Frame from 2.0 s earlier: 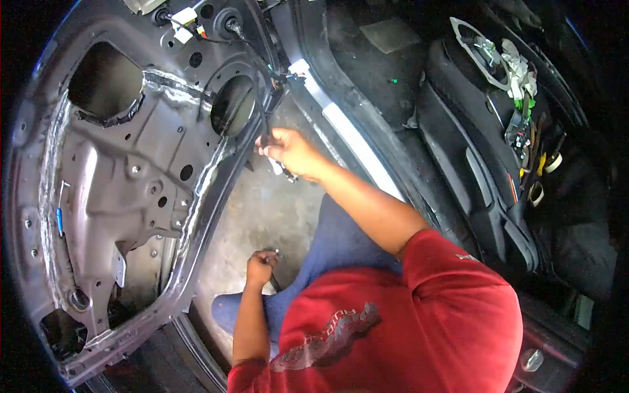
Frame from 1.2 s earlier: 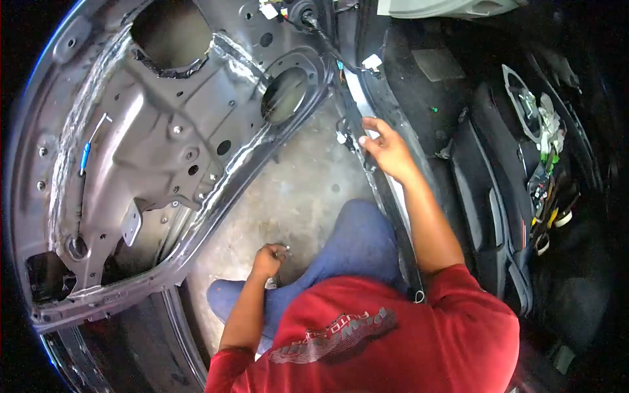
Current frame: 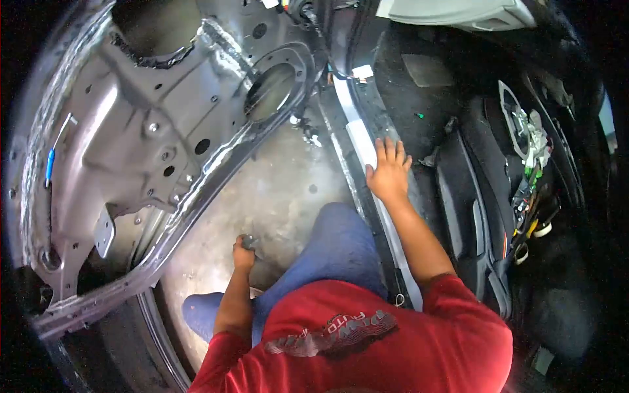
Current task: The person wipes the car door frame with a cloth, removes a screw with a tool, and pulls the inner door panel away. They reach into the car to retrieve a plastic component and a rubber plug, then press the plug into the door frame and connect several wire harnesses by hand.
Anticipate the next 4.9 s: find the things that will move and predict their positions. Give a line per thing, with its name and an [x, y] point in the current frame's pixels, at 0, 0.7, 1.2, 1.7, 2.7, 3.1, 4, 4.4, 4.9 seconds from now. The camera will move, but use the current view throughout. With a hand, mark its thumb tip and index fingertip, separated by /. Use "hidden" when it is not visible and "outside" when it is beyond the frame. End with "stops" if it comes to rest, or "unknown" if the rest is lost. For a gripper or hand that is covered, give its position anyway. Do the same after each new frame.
white harness connector: [362, 72] [362, 72] [366, 72] [356, 4] [315, 11] [333, 13] outside [342, 42] [385, 59]
left hand: [252, 249]/[246, 235] [249, 245]/[245, 237] [265, 139]/[250, 109] outside outside outside outside [231, 0]/outside outside
right hand: [372, 166]/[382, 140] [372, 168]/[384, 141] [361, 74]/[366, 58] [339, 11]/outside [310, 14]/[301, 7] [323, 13]/[319, 5] outside [335, 42]/[320, 32] [370, 58]/[361, 42]

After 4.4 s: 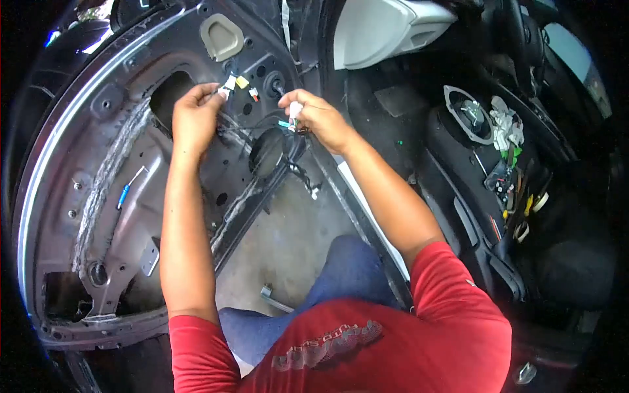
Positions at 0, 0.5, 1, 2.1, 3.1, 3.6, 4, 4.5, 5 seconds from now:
white harness connector: [295, 110] [323, 112] [290, 77] [256, 70] [279, 77] stops
left hand: [224, 95]/[221, 88] [201, 91]/[207, 77] [215, 118]/[208, 90] [239, 88]/[236, 76] [229, 86]/[228, 79] [229, 87]/[230, 87] stops
right hand: [293, 110]/[283, 105] [317, 114]/[309, 105] [276, 85]/[275, 78] [254, 76]/[259, 64] [248, 63]/[249, 60] [248, 63]/[247, 62] [249, 62]/[245, 62] [243, 65]/[243, 61] [248, 67]/[247, 62]

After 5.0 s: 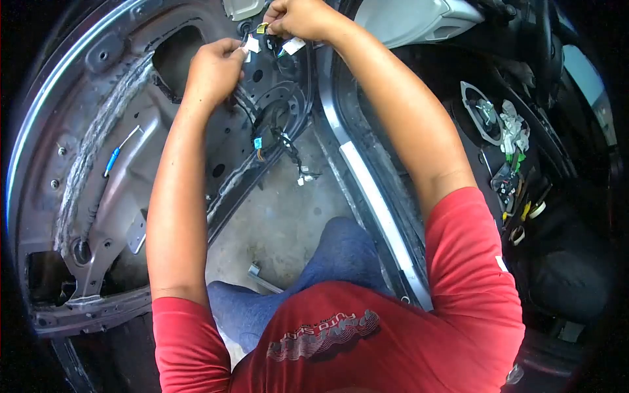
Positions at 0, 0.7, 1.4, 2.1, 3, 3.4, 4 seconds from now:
white harness connector: [293, 45] hidden hidden [268, 65] [279, 58] [290, 55] [270, 50]
left hand: [246, 50]/[244, 50] [248, 51]/[246, 51] [246, 49]/[243, 47] [250, 41]/[252, 47] [241, 33]/[245, 43] [243, 28]/[241, 37] [238, 40]/[244, 46]
right hand: [266, 31]/[265, 26] [270, 31]/[276, 33] [271, 44]/[274, 41] [277, 67]/[270, 57] [286, 57]/[282, 53] [279, 62]/[281, 51] [260, 61]/[278, 40]

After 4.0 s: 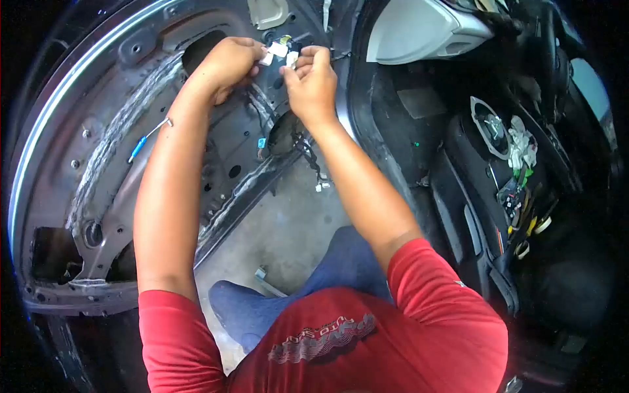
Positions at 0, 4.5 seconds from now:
white harness connector: [292, 60] [272, 58]
left hand: [263, 49]/[268, 55] [251, 54]/[255, 59]
right hand: [282, 70]/[299, 51] [273, 60]/[275, 48]

